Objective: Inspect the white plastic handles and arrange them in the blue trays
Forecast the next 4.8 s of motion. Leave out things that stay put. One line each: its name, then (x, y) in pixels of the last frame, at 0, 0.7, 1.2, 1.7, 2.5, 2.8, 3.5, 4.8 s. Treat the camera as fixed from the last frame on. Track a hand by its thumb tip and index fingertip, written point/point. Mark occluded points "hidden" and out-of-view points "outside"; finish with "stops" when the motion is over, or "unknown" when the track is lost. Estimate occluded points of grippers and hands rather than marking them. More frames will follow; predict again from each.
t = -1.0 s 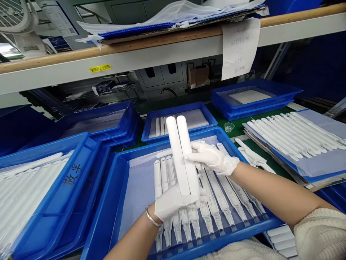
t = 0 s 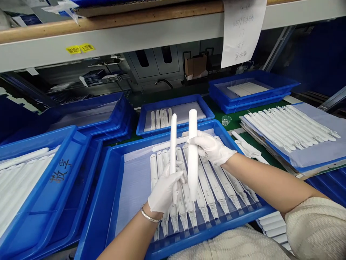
white plastic handle: (173, 155) (182, 158) (187, 181) (187, 195) (180, 161) (181, 158) (181, 154) (178, 158)
white plastic handle: (193, 153) (188, 157) (195, 177) (196, 189) (187, 160) (187, 158) (188, 154) (189, 165)
left hand: (185, 168)/(183, 164) (194, 176)/(194, 165) (175, 177)/(205, 184) (181, 200)/(201, 202) (199, 180)/(192, 167) (195, 176)/(192, 165) (192, 172)/(189, 162) (189, 171)/(191, 163)
right hand: (187, 142)/(185, 137) (177, 151)/(181, 153) (189, 156)/(182, 163) (189, 174)/(170, 173) (174, 154)/(181, 157) (176, 150)/(183, 154) (176, 155)/(179, 156) (185, 140)/(186, 146)

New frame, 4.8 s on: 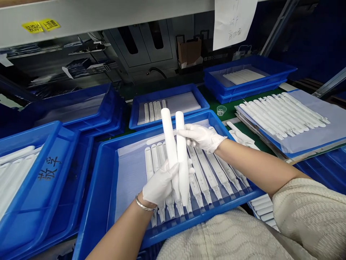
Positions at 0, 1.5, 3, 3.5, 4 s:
white plastic handle: (171, 150) (168, 150) (124, 168) (131, 189) (137, 186)
left hand: (182, 163)/(185, 155) (178, 161)/(182, 153) (131, 161)/(135, 165) (131, 182)/(131, 180) (137, 183)/(133, 175)
right hand: (177, 131)/(179, 138) (175, 140)/(175, 141) unknown

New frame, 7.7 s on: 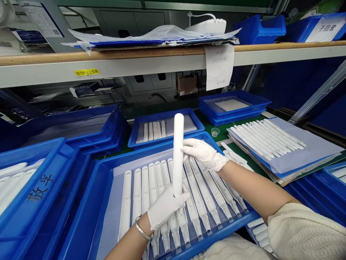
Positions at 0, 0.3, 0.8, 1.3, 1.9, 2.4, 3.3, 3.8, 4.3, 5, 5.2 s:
white plastic handle: (178, 155) (178, 155) (178, 156) (191, 169) (193, 171) (194, 176) (176, 195) (183, 194) (185, 195) (189, 201) (187, 200)
white wiping cloth: (236, 158) (236, 158) (236, 158) (236, 158) (236, 158) (236, 158) (236, 158) (235, 155) (203, 152) (174, 164) (177, 165)
left hand: (191, 195)/(186, 193) (191, 194)/(185, 193) (191, 189)/(186, 186) (199, 202)/(191, 203) (201, 206)/(196, 209) (208, 220)/(199, 218) (179, 180)/(178, 176) (189, 185)/(187, 179) (190, 192)/(190, 188) (195, 199)/(192, 173) (193, 196)/(192, 175)
right hand: (180, 149)/(176, 149) (180, 149)/(175, 148) (180, 149)/(174, 146) (195, 129)/(195, 129) (199, 124)/(196, 131) (195, 128)/(193, 136) (210, 121)/(207, 119) (230, 153)/(231, 150) (214, 129)/(207, 138) (175, 156)/(180, 157) (176, 165)/(178, 164)

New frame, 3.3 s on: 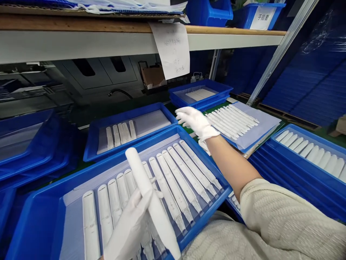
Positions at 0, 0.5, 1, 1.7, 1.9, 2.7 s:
white plastic handle: (152, 202) (158, 200) (158, 201) (161, 208) (159, 208) (160, 212)
white wiping cloth: (204, 145) (209, 143) (176, 147) (146, 167) (149, 168) (148, 168)
left hand: (151, 188)/(153, 180) (162, 189)/(162, 181) (164, 196)/(166, 191) (168, 204)/(165, 174) stops
right hand: (177, 114)/(175, 113) (204, 142)/(205, 139) (182, 122)/(176, 133) (137, 164)/(145, 162) (140, 174)/(145, 171) (147, 167)/(141, 169)

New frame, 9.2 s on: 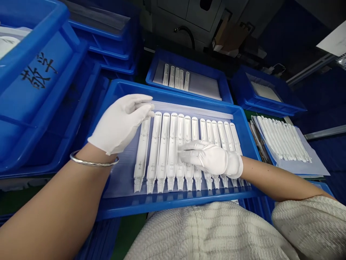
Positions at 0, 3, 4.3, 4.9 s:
white plastic handle: (142, 152) (141, 138) stops
white plastic handle: (187, 81) hidden (168, 115) (130, 138)
white plastic handle: (181, 79) hidden (122, 136) (103, 157)
white plastic handle: (177, 78) hidden (92, 133) (63, 157)
left hand: (154, 106)/(152, 99) (148, 100)/(151, 99) (130, 128)/(122, 124) (107, 148)/(98, 143)

